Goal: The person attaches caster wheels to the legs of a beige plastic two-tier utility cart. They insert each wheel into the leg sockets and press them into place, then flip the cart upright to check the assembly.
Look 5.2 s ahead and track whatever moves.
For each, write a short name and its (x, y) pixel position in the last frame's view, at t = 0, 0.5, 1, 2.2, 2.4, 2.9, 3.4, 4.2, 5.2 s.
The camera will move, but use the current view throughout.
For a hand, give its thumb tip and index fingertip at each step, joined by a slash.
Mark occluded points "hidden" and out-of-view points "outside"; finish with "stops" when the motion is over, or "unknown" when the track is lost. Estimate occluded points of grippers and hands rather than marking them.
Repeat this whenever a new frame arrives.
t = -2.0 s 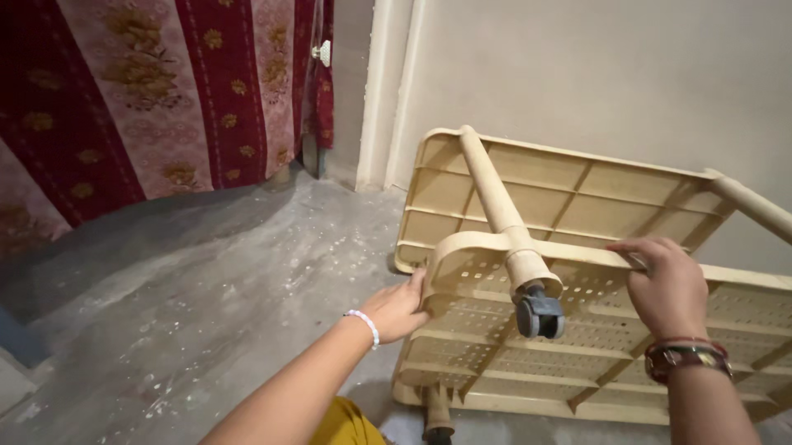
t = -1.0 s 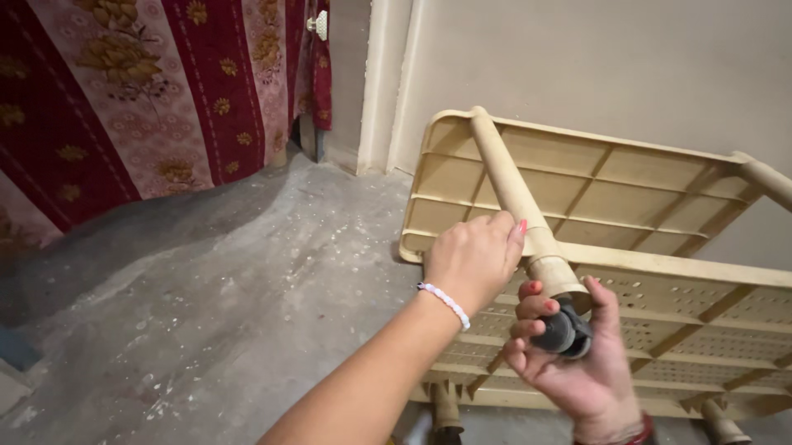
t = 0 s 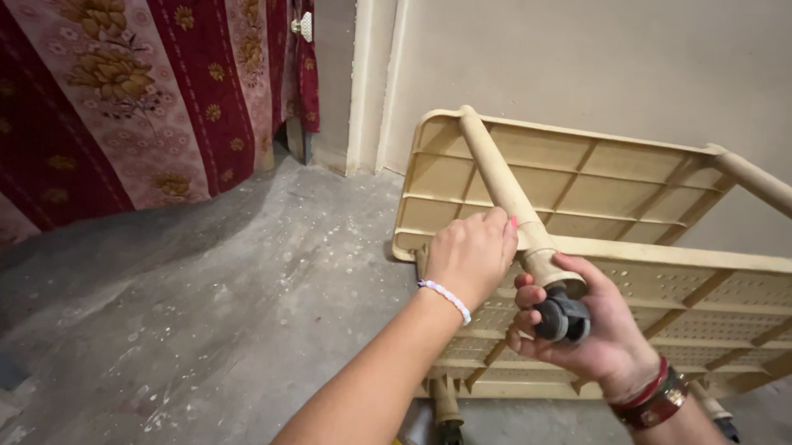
left hand: (515, 223)/(497, 234) (513, 224)/(496, 234) (512, 224)/(497, 230) (551, 247)/(571, 264) (567, 252)/(573, 275) (549, 253)/(571, 265) (540, 256)/(555, 273) (533, 257)/(547, 270) (550, 249)/(563, 257)
right hand: (556, 259)/(532, 281) (589, 262)/(525, 274) (551, 260)/(534, 291) (613, 220)/(599, 240) stops

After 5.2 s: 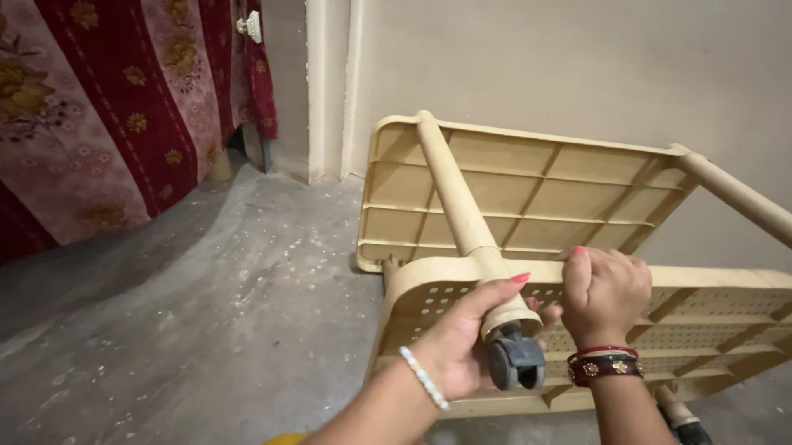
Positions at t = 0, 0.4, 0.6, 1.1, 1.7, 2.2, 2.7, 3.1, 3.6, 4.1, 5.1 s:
left hand: (512, 282)/(526, 289) (511, 294)/(522, 301) (491, 295)/(507, 309) (522, 292)/(531, 301) (510, 289)/(525, 301) (494, 298)/(511, 307) (525, 280)/(534, 305) (496, 292)/(508, 309) (526, 288)/(535, 302) (485, 292)/(508, 307) (501, 285)/(521, 302)

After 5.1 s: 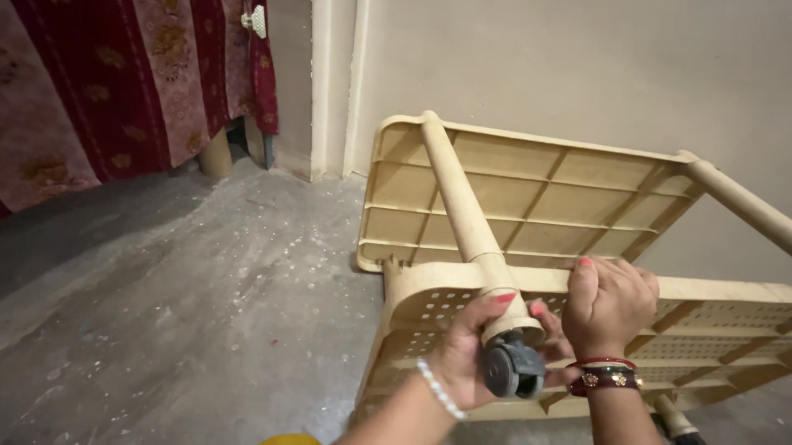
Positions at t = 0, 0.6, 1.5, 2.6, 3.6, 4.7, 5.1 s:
black caster wheel with beige socket: (512, 354) (521, 361) (518, 350) (513, 360) (515, 360) (527, 364) (517, 355)
left hand: (506, 293)/(527, 311) (501, 314)/(514, 328) (494, 301)/(511, 317) (513, 353)/(560, 365) (509, 348)/(536, 348) (529, 344)/(550, 341) (521, 335)/(556, 332)
right hand: (585, 261)/(571, 272) (585, 265)/(571, 273) (582, 260)/(566, 268) (582, 257)/(565, 269) (584, 258)/(565, 269) (584, 254)/(567, 273) (550, 239)/(562, 266)

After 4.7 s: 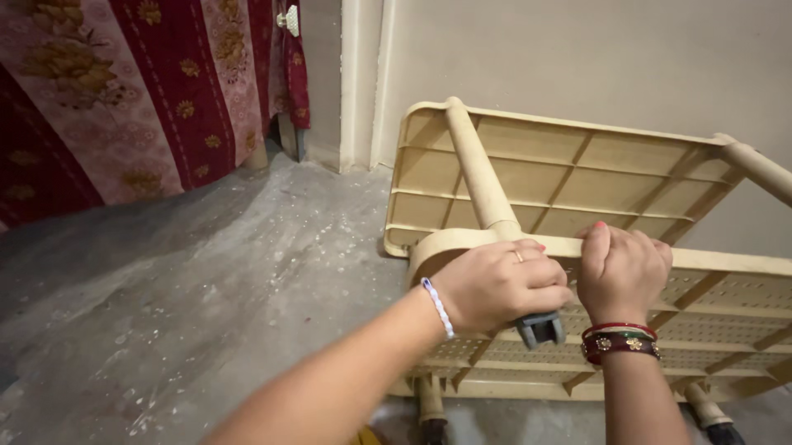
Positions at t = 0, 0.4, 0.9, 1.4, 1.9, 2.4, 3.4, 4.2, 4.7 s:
black caster wheel with beige socket: (536, 319) (526, 310) (537, 314) (527, 316) (544, 309) (530, 316) (528, 305) (545, 309) (546, 307)
left hand: (539, 302)/(559, 299) (531, 292)/(563, 287) (542, 297)/(561, 292) (517, 304)/(547, 300) (548, 295)/(563, 286) (530, 299)/(544, 297) (466, 277)/(467, 230) (481, 249)/(474, 226) (480, 251)/(472, 228)
right hand: (598, 224)/(582, 244) (565, 211)/(579, 239) (552, 209)/(567, 244) (555, 210)/(561, 227) (559, 207)/(564, 229) (564, 207)/(563, 229) (565, 277)/(488, 292) (543, 269)/(517, 293) (520, 268)/(520, 300)

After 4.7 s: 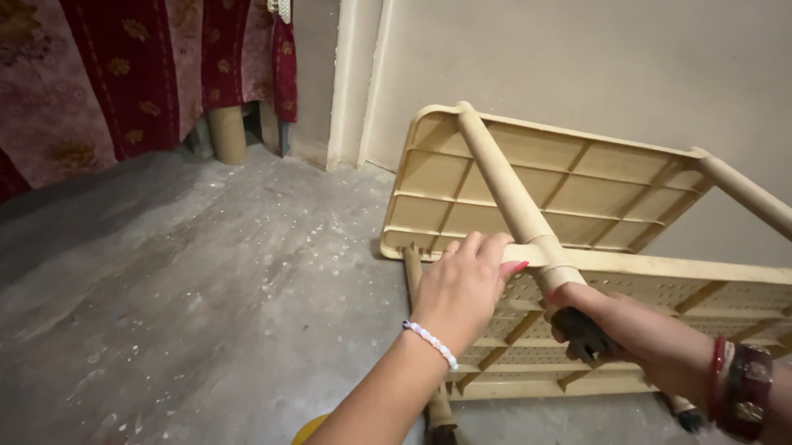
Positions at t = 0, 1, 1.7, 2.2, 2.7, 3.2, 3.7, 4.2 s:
right hand: (552, 284)/(547, 316) (543, 281)/(540, 306) (540, 287)/(536, 299) (565, 272)/(528, 302) (543, 277)/(537, 304) (563, 276)/(537, 300) (537, 278)/(531, 298) (568, 272)/(536, 295)

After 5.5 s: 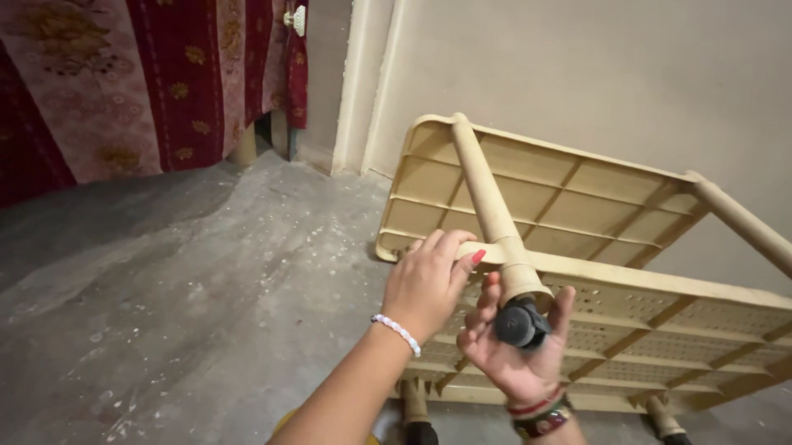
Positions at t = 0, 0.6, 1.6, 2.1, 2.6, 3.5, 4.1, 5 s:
right hand: (575, 289)/(495, 279) (550, 275)/(518, 271) (530, 271)/(503, 282) (523, 271)/(500, 289) (507, 270)/(501, 291) (530, 261)/(499, 278) (541, 263)/(492, 281) (536, 257)/(488, 279)

